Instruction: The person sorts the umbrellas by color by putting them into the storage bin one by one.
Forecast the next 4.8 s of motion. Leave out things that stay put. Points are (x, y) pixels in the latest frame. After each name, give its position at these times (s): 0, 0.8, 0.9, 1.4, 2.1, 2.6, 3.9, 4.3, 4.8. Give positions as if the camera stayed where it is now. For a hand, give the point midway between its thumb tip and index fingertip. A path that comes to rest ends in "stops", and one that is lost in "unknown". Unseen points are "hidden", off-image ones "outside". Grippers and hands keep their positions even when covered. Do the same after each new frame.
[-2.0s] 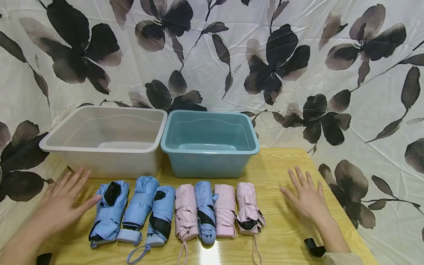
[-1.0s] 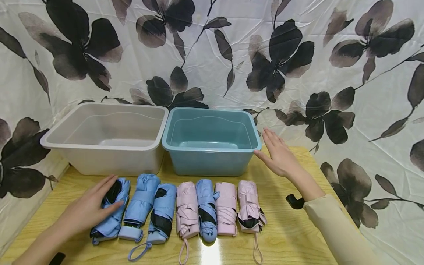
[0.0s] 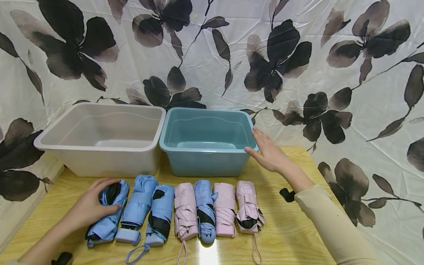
loosely folded blue umbrella: (108, 211) (107, 199) (107, 195) (119, 145) (142, 117) (149, 128) (148, 140) stops
left hand: (117, 192) (114, 176) (114, 171) (116, 126) (137, 101) (147, 118) (150, 135) (152, 127) (141, 132)

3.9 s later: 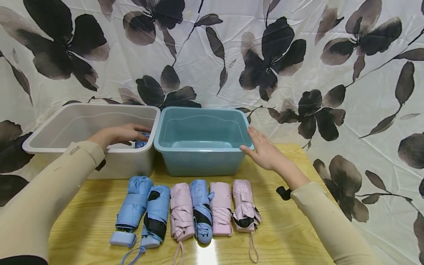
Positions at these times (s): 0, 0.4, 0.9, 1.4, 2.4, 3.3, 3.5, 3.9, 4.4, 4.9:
folded blue umbrella with wide handle: (132, 210) (132, 210) (132, 210) (132, 210) (133, 211) (128, 212) (128, 210) (125, 199) (116, 152) (116, 106)
left hand: (144, 136) (146, 127) (135, 133) (122, 171) (141, 188) (134, 188) (132, 186) (128, 174) (108, 130) (104, 86)

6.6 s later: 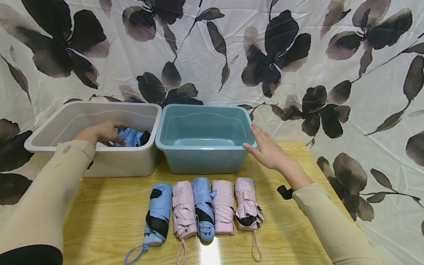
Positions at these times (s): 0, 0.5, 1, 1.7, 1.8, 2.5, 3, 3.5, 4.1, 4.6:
blue and black umbrella with loop: (158, 213) (158, 213) (158, 213) (158, 213) (158, 213) (158, 214) (158, 214) (157, 213) (154, 200) (135, 164)
left hand: (122, 136) (126, 132) (133, 123) (144, 148) (147, 157) (162, 194) (164, 196) (161, 195) (156, 181) (131, 147)

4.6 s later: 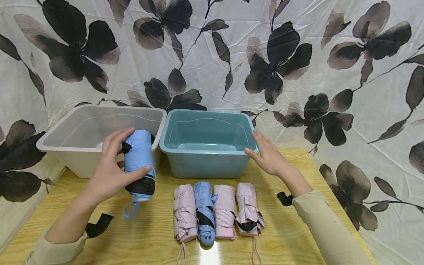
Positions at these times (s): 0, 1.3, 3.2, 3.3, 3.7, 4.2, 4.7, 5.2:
blue and black umbrella with loop: (140, 165) (103, 122) hidden (114, 142) stops
left hand: (137, 148) (100, 109) unknown

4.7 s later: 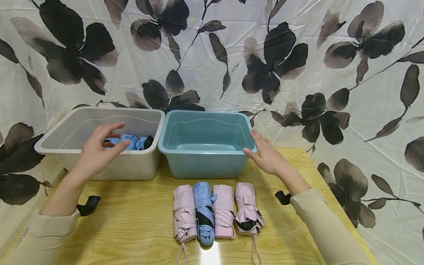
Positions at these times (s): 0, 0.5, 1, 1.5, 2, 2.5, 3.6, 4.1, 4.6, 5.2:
folded pink umbrella with loop: (185, 213) (185, 213) (185, 213) (185, 214) (183, 213) (183, 208) (199, 136) (214, 114) (223, 128) (225, 138)
left hand: (123, 133) (162, 171) (182, 194) (187, 197) (184, 196) (184, 193) (193, 124) (207, 104) (218, 118) (222, 135)

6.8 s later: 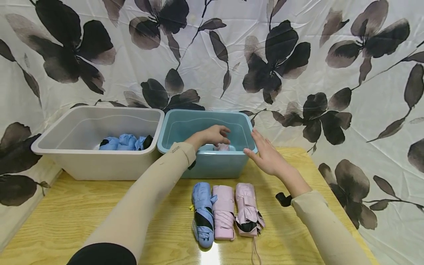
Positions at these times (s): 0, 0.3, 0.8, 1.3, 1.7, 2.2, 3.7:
slim blue umbrella with black stripes: (203, 215) (203, 215) (203, 215) (203, 215) (203, 215) (204, 216) (192, 200)
left hand: (225, 137) (226, 129) (210, 128) (199, 161) (200, 185) (205, 196) (189, 179)

